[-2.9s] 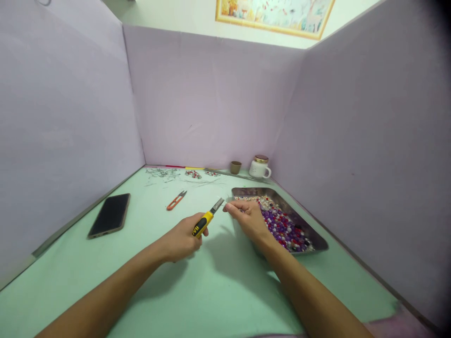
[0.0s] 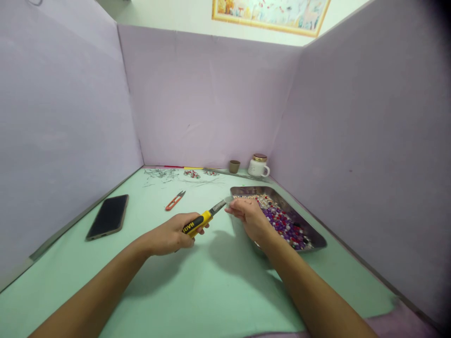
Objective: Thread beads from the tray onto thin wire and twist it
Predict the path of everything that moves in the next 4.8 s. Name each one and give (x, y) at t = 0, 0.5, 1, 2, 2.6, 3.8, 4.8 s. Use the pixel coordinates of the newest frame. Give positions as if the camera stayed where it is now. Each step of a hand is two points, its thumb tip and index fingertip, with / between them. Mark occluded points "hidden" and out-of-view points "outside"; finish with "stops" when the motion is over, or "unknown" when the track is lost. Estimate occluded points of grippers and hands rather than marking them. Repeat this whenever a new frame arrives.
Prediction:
yellow and black pliers: (206, 217) (205, 216) (190, 216) (177, 222) (186, 221) (207, 215) (207, 219)
thin wire with beads: (228, 206) (230, 206) (218, 206) (205, 223) (215, 213) (225, 206) (223, 208)
left hand: (190, 243)/(206, 231) (189, 238)/(204, 229) (195, 230)/(186, 228) (203, 224)/(198, 236) (178, 238)/(180, 231) (188, 241)/(206, 233) (191, 241)/(200, 236)
right hand: (231, 205)/(232, 213) (233, 202)/(240, 210) (221, 206)/(216, 213) (210, 220)/(207, 228) (217, 214)/(216, 224) (227, 204)/(225, 215) (227, 206)/(225, 217)

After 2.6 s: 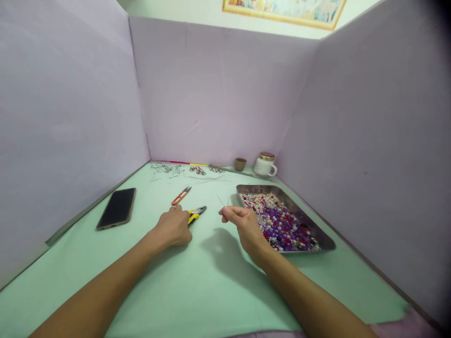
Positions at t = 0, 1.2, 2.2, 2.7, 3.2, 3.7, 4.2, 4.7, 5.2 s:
yellow and black pliers: (192, 216) (214, 210) (214, 214) (213, 214) (208, 214) (208, 217) stops
thin wire with beads: (223, 208) (232, 202) (231, 204) (230, 204) (228, 207) (226, 206) (225, 211) stops
left hand: (184, 232)/(186, 225) (195, 235)/(212, 228) (198, 235)/(206, 230) (196, 238)/(207, 226) (193, 242)/(205, 230) (196, 244)/(206, 233) (192, 238)/(201, 230) (196, 242)/(202, 234) (195, 245)/(202, 237)
right hand: (225, 209)/(223, 220) (235, 200)/(233, 212) (234, 202)/(232, 214) (233, 203)/(233, 216) (231, 206)/(230, 217) (229, 206)/(229, 218) (228, 209)/(226, 218) (225, 210)/(226, 221) (225, 211)/(226, 222)

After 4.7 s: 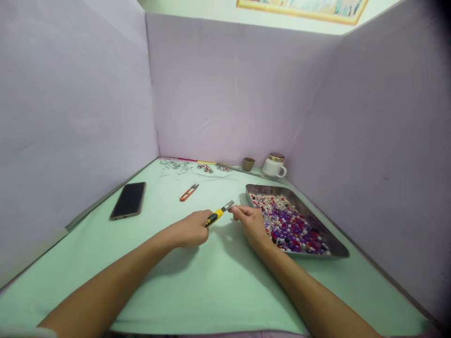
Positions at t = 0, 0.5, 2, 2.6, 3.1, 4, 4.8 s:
left hand: (204, 237)/(210, 230) (203, 240)/(211, 233) (200, 233)/(208, 219) (210, 238)/(222, 229) (200, 235)/(205, 228) (205, 241)/(213, 233) (201, 238)/(209, 231)

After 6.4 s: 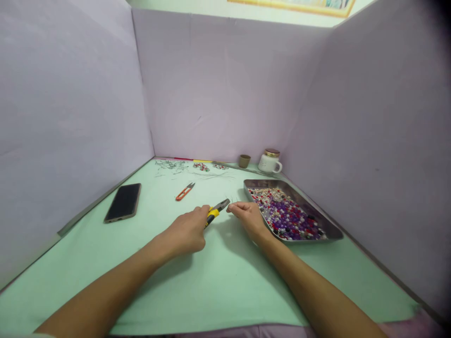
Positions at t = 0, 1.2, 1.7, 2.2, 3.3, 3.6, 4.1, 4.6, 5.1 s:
thin wire with beads: (229, 207) (229, 205) (231, 208) (230, 206) (232, 204) (237, 202) (229, 208) (239, 203) (230, 207)
left hand: (197, 238)/(208, 224) (203, 239)/(212, 228) (199, 237)/(208, 228) (202, 236)/(210, 227) (206, 235)/(213, 229) (208, 239)/(226, 226) (196, 234)/(208, 217) (209, 241)/(225, 227) (197, 231)/(209, 216)
right hand: (231, 207)/(228, 213) (231, 205)/(229, 211) (232, 206)/(229, 212) (231, 204)/(229, 210) (234, 204)/(235, 209) (239, 203)/(239, 211) (229, 207)/(236, 217) (240, 203)/(240, 213) (230, 206)/(230, 211)

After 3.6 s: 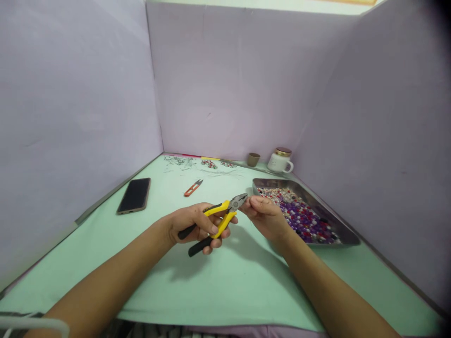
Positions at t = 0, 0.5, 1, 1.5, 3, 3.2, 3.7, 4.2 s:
thin wire with beads: (247, 200) (238, 206) (249, 200) (239, 204) (242, 202) (239, 202) (238, 204) (241, 201)
left hand: (218, 235)/(235, 223) (204, 230)/(216, 214) (218, 237)/(234, 224) (204, 227)/(217, 213) (225, 232)/(232, 222) (219, 232)/(225, 223) (212, 229)/(219, 221) (223, 230)/(233, 218)
right hand: (249, 201)/(249, 209) (238, 204)/(245, 215) (250, 201)/(250, 211) (239, 203)/(239, 208) (244, 201)/(244, 209) (242, 202)/(242, 211) (238, 202)/(237, 210) (243, 200)/(243, 211)

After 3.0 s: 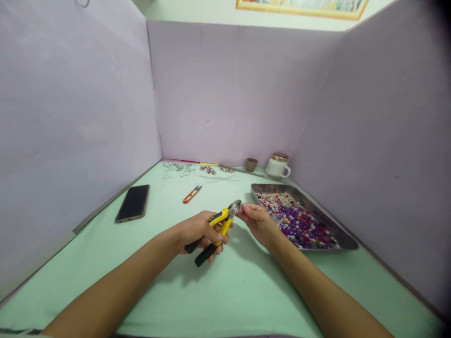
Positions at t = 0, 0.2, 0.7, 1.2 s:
left hand: (224, 240)/(232, 229) (218, 239)/(225, 230) (211, 236)/(219, 228) (222, 237)/(232, 225)

